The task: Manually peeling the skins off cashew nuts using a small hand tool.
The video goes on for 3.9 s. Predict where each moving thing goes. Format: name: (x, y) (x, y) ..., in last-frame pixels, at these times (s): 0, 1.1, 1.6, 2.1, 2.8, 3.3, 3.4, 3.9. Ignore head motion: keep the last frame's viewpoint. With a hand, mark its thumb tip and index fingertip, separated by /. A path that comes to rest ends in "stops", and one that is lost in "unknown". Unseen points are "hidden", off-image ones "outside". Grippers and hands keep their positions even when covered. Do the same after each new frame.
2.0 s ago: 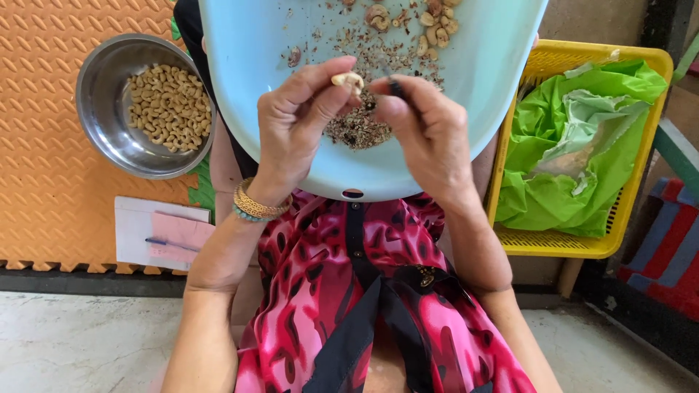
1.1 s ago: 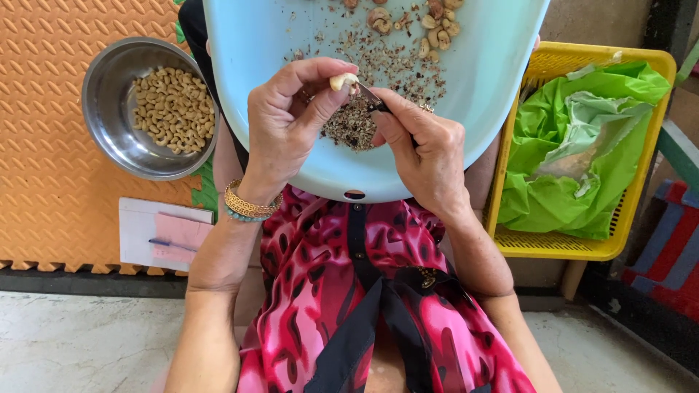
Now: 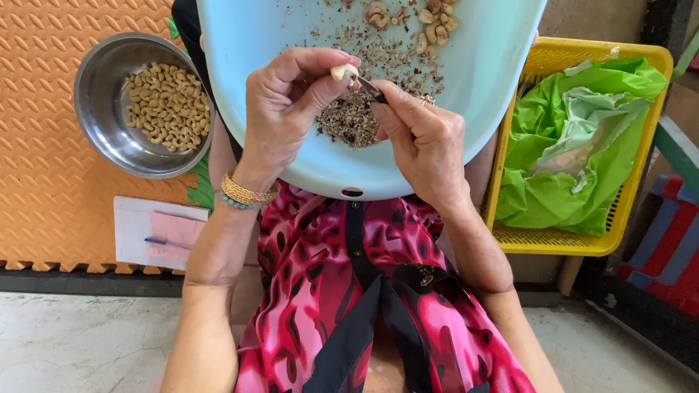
right hand: (379, 110)/(373, 82) (382, 105)/(378, 76) (380, 105)/(378, 77) (392, 109)/(385, 85) (388, 105)/(381, 83) (384, 101)/(375, 81) (385, 101)/(377, 78) (380, 96)/(364, 83)

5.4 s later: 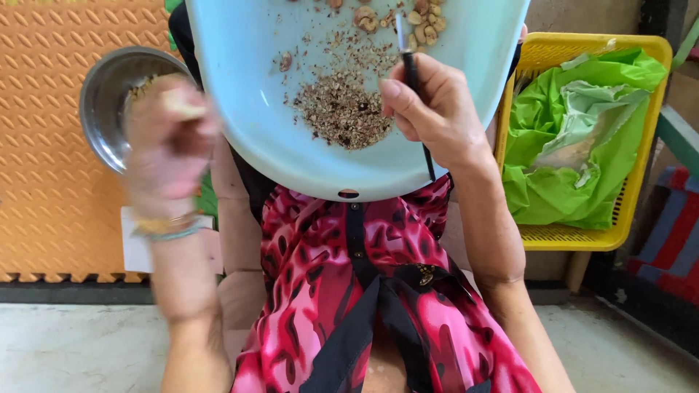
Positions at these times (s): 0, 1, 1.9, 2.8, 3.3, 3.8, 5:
small black-handled knife: (412, 76) (449, 93) (397, 82) (379, 94) (375, 85) (373, 87) (372, 80)
cashew nut: hidden hidden (358, 50) (349, 68) (344, 67) stops
left hand: (177, 106)/(184, 93) outside (353, 87)/(364, 27) (348, 104)/(352, 48) (346, 100)/(347, 46) (350, 99)/(346, 47) (330, 92)/(339, 44)
right hand: (385, 90)/(387, 91) (444, 98)/(424, 76) (404, 98)/(389, 65) (390, 98)/(379, 76) (394, 79)/(382, 65) (389, 90)/(378, 69) (387, 76)/(376, 66)

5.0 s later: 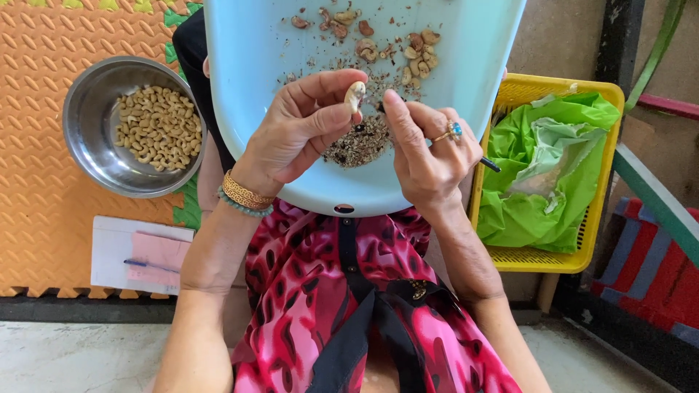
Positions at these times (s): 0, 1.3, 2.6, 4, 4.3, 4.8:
small black-handled knife: (382, 107) (378, 121) (390, 115) (369, 110) (381, 97) (400, 94)
cashew nut: (355, 95) (351, 98) (358, 116) (343, 89) (335, 98) (342, 110)
left hand: (343, 115)/(354, 73) (335, 110)/(349, 77) (346, 127)/(361, 95) (329, 104)/(344, 71) (322, 110)/(339, 77) (325, 111)/(328, 104)
right hand: (394, 105)/(389, 95) (382, 131)/(380, 108) (366, 120)/(372, 100) (373, 113)/(373, 97) (378, 104)/(382, 87) (384, 112)/(377, 89)

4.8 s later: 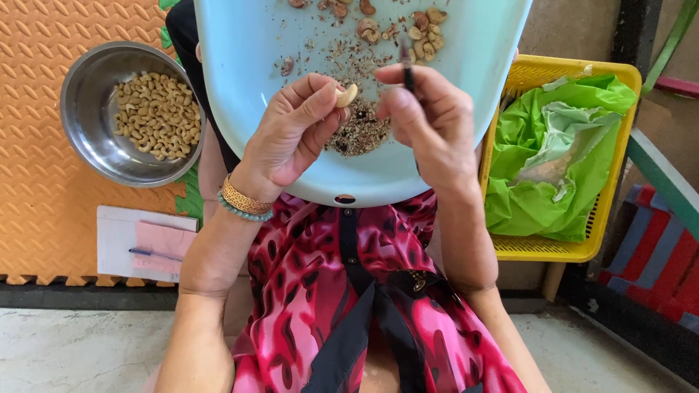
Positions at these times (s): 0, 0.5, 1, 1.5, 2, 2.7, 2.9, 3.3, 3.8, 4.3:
small black-handled knife: (408, 79) (513, 98) (522, 96) (457, 80) (406, 88) (376, 92) (376, 92) (381, 68) (376, 95) (381, 81)
cashew nut: (346, 96) (166, 98) hidden hidden hidden hidden hidden hidden hidden hidden
cashew nut: hidden hidden hidden (413, 62) (365, 76) (347, 64) (348, 65) (354, 87) (349, 73) (348, 74)
left hand: (327, 96)/(331, 89) (156, 82)/(109, 53) (410, 64)/(419, 54) (402, 70)/(413, 45) (357, 93)/(367, 65) (345, 81)/(333, 65) (348, 82)/(331, 69) (351, 94)/(336, 85) (347, 88)/(334, 83) (348, 90)/(334, 87)
right hand: (390, 98)/(384, 73) (526, 74)/(514, 55) (523, 84)/(512, 66) (432, 91)/(439, 64) (384, 93)/(389, 69) (378, 97)/(381, 70) (380, 97)/(381, 71) (381, 80)/(382, 56) (380, 102)/(379, 78) (380, 91)/(380, 68)

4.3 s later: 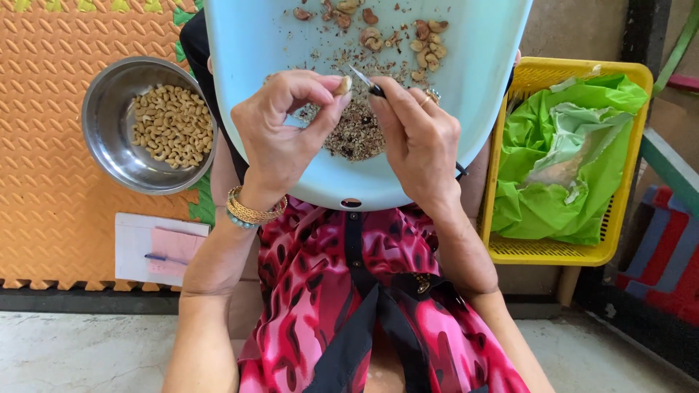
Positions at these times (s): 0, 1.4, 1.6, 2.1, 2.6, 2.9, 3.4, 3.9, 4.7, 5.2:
small black-handled knife: (377, 91) (383, 109) (379, 114) (369, 119) (372, 123) (376, 130) (376, 118) (376, 123) (371, 110) (377, 124)
cashew nut: (343, 85) (348, 92) (347, 93) (345, 95) (350, 100) (341, 108) (359, 116) (351, 108) (357, 116) (349, 107)
left hand: (343, 100)/(329, 99) (331, 99)/(340, 71) (331, 99)/(344, 72) (327, 100)/(346, 78) (331, 109)/(337, 81) (323, 116)/(341, 85) (346, 124)/(356, 104) (341, 118)/(343, 96) (351, 131)/(352, 110) (353, 114)/(342, 102)
right hand: (376, 100)/(375, 78) (382, 119)/(379, 98) (377, 124)/(373, 101) (370, 126)/(368, 102) (370, 133)/(366, 113) (377, 140)/(366, 122) (374, 128)/(373, 106) (377, 127)/(374, 104) (377, 114)/(370, 92) (380, 129)/(371, 109)

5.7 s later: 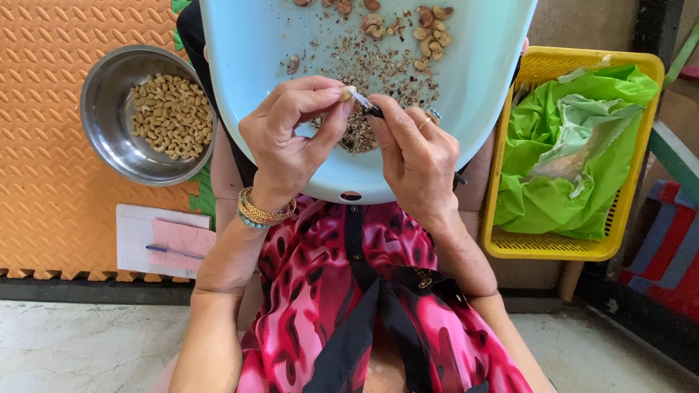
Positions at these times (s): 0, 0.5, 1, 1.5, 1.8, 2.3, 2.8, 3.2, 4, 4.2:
small black-handled knife: (375, 110) (382, 105) (374, 110) (384, 86) (404, 99) (471, 95) (489, 97) (478, 81) (440, 71) (430, 54)
cashew nut: (346, 94) (346, 92) (348, 92) (340, 94) (323, 83) (138, 107) hidden hidden hidden hidden
cashew nut: hidden hidden hidden hidden hidden hidden hidden (442, 43) (401, 75) (379, 46)
left hand: (347, 99)/(339, 94) (342, 99)/(337, 82) (347, 111)/(340, 88) (335, 110)/(331, 83) (307, 92)/(319, 65) (106, 95)/(44, 69) (423, 27)/(433, 21) (429, 51)/(441, 30) (397, 91)/(401, 72) (377, 67)/(375, 47)
right hand: (379, 117)/(370, 96) (384, 111)/(371, 96) (376, 116)/(375, 93) (383, 98)/(382, 73) (402, 111)/(402, 89) (466, 106)/(466, 86) (483, 109)/(485, 90) (462, 95)/(477, 62) (420, 66)/(418, 59) (434, 65)/(420, 50)

